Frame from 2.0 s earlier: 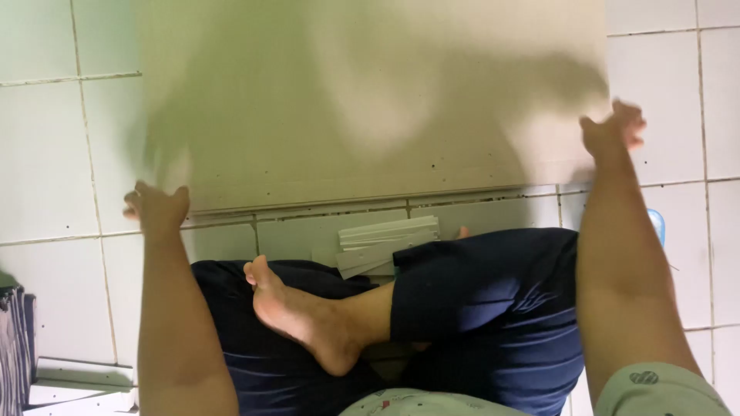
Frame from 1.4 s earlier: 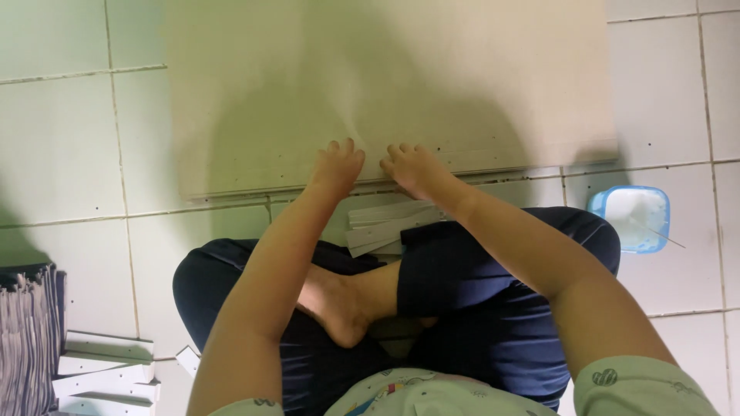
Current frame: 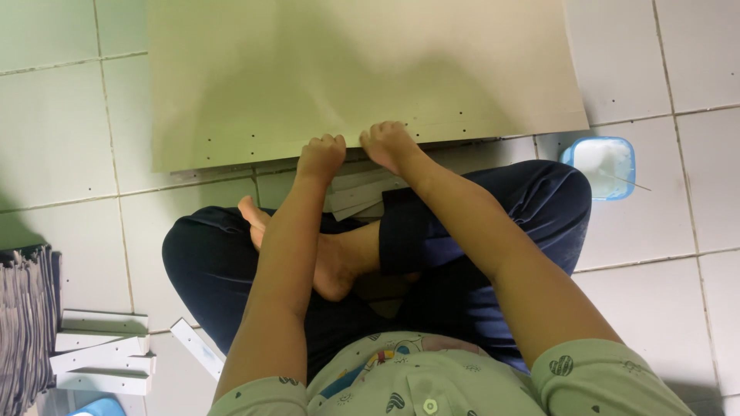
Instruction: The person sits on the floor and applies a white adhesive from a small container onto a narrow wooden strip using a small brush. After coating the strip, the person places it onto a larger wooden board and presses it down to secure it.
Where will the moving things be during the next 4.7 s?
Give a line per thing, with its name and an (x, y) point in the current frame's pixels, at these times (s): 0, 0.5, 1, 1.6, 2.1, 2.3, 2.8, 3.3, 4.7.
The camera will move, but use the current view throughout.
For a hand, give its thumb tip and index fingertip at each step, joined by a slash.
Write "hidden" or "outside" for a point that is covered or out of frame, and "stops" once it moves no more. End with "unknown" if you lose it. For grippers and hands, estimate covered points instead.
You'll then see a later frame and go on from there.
large beige sheet with punched holes: (361, 67) (335, 82) (316, 90) (315, 95) (316, 100) (312, 80) stops
narrow white strip with two holes: hidden hidden hidden hidden (365, 171) (363, 164) (370, 133) (357, 107) (612, 95)
left hand: (331, 147)/(331, 150) (316, 158)/(317, 162) (298, 154)/(297, 157) (324, 149)/(326, 150) (329, 161)/(328, 152) (343, 153)/(340, 161) (339, 131)/(340, 138) (336, 122)/(306, 114) (562, 100)/(568, 95)
right hand: (372, 141)/(370, 137) (402, 137)/(387, 136) (383, 156)/(374, 128) (382, 179)/(373, 173) (366, 176)/(371, 169) (366, 166)/(368, 160) (398, 123)/(400, 120) (393, 99)/(394, 101) (640, 181)/(635, 183)

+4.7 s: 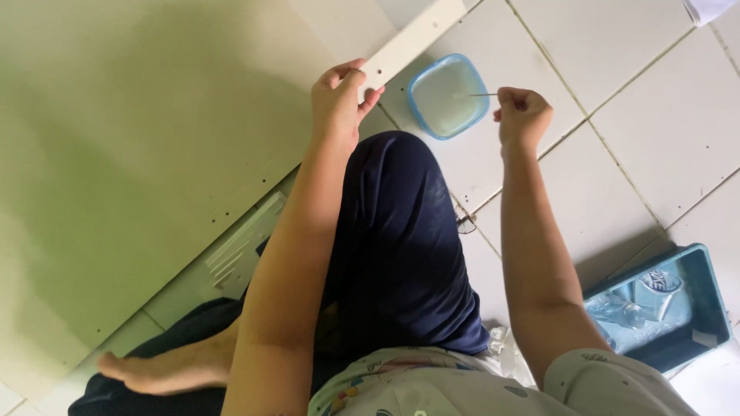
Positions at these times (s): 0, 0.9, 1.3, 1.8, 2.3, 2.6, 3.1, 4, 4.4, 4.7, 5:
narrow white strip with two holes: (407, 45) (395, 50) (402, 55) (403, 67) (424, 66) (410, 64) (404, 63) (419, 67) stops
small thin glue brush: (488, 95) (433, 88) (446, 73) (481, 73) (443, 67) (480, 66) (441, 79) (445, 61) (442, 66) (458, 55) (450, 54)
left hand: (362, 79)/(366, 68) (376, 71)/(363, 84) (371, 78)/(363, 80) (380, 82)/(387, 69) (390, 85)/(399, 70) (384, 83)/(392, 63) (380, 81)/(387, 65) (386, 86)/(398, 69) (386, 86)/(398, 71) (388, 88)/(399, 69) (385, 95)/(396, 68)
right hand: (503, 91)/(501, 94) (437, 80)/(443, 87) (457, 64)/(461, 66) (529, 64)/(525, 69) (470, 60)/(472, 66) (517, 57)/(520, 65) (453, 73)/(457, 83) (463, 42)/(475, 56) (455, 53)/(469, 69) (481, 49)/(487, 67) (485, 45)/(496, 65)

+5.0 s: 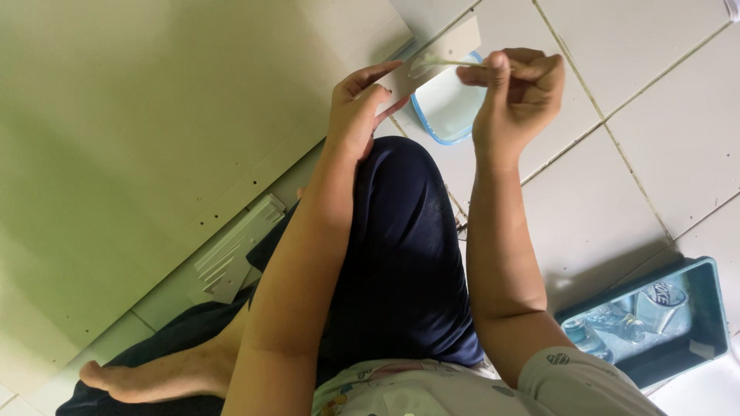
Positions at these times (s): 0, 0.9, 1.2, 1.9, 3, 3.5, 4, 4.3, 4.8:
small thin glue brush: (462, 64) (455, 69) (443, 83) (470, 67) (470, 59) (482, 47) (459, 60) (432, 76) (438, 81)
right hand: (503, 54)/(514, 75) (490, 59)/(503, 76) (466, 71)/(479, 85) (497, 67)/(504, 84) (489, 56)/(500, 77) (512, 35)/(519, 56) (493, 52)/(508, 73) (449, 72)/(468, 88) (469, 65)/(480, 83)

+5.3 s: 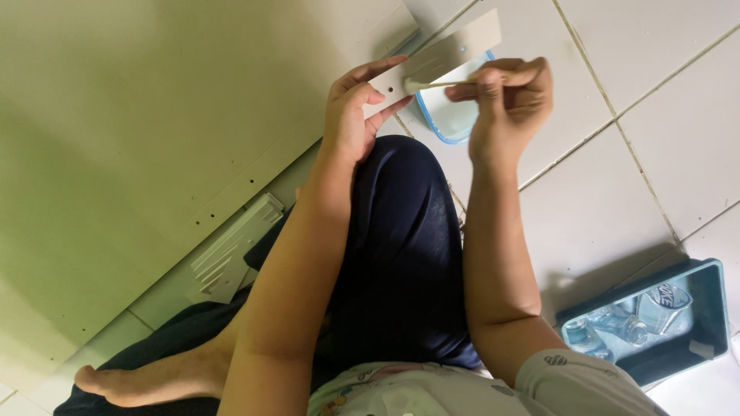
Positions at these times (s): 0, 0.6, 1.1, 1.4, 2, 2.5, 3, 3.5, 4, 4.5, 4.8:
small thin glue brush: (451, 83) (458, 72) (443, 73) (478, 54) (461, 71) (457, 76) (449, 87) (452, 81) (456, 76) (452, 72) (475, 53)
right hand: (490, 71)/(502, 84) (498, 54)/(509, 69) (474, 49)/(488, 75) (515, 44)/(525, 66) (501, 58)/(511, 82) (504, 64)/(512, 85) (479, 71)/(490, 98) (484, 79)/(490, 100) (490, 65)/(502, 86) (487, 64)/(503, 81) (517, 33)/(527, 51)

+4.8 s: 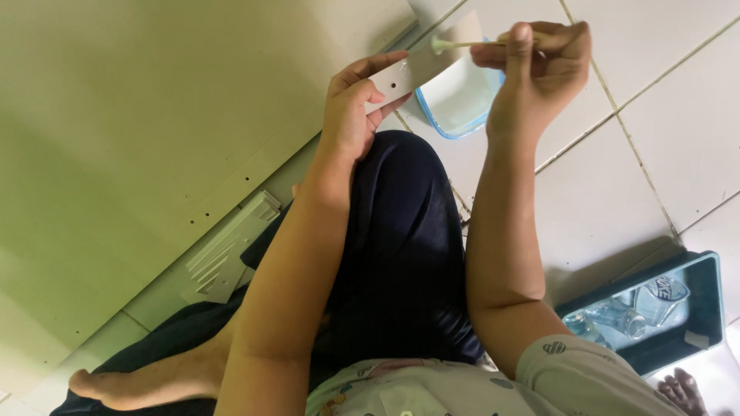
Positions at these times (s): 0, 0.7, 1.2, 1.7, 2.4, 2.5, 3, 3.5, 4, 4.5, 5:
small thin glue brush: (480, 44) (474, 46) (506, 39) (444, 68) (442, 71) (450, 66) (438, 66) (447, 50) (476, 49) (482, 55) (450, 73)
right hand: (525, 23)/(534, 42) (525, 15)/(530, 39) (566, 11)/(569, 35) (480, 37)/(495, 57) (475, 41)/(488, 58) (482, 40)/(497, 59) (469, 36)/(487, 54) (488, 20)/(501, 40) (525, 20)/(530, 41) (534, 27)/(538, 48) (479, 49)/(492, 62)

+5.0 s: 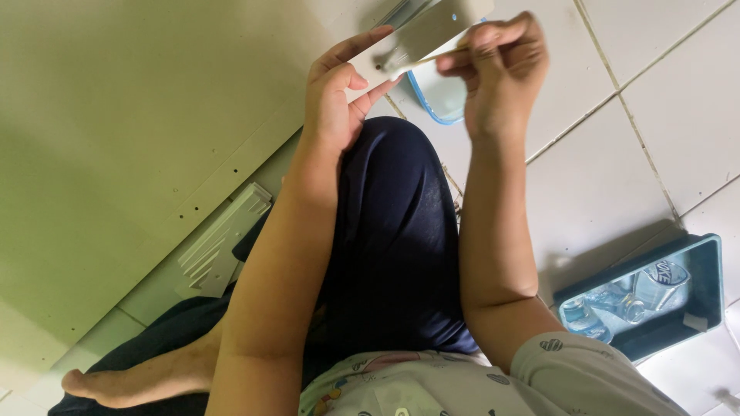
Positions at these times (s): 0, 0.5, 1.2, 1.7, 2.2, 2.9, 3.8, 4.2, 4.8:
narrow white strip with two holes: (416, 43) (420, 45) (421, 47) (418, 47) (420, 45) (417, 46) (422, 54) (422, 53) (262, 102)
small thin glue brush: (441, 55) (442, 54) (464, 22) (498, 21) (474, 39) (476, 90) (468, 102) stops
left hand: (362, 88)/(387, 31) (364, 89)/(392, 35) (365, 89)/(393, 40) (364, 90)/(391, 39) (363, 87)/(389, 35) (362, 88)/(386, 38) (364, 91)/(392, 42) (361, 89)/(390, 38) (89, 172)/(154, 95)
right hand: (472, 28)/(485, 42) (481, 21)/(494, 41) outside/(519, 12) outside/(560, 16) (513, 20)/(524, 33) (491, 98)/(499, 111) (482, 121)/(492, 106) (520, 22)/(508, 19) (342, 30)/(357, 36)

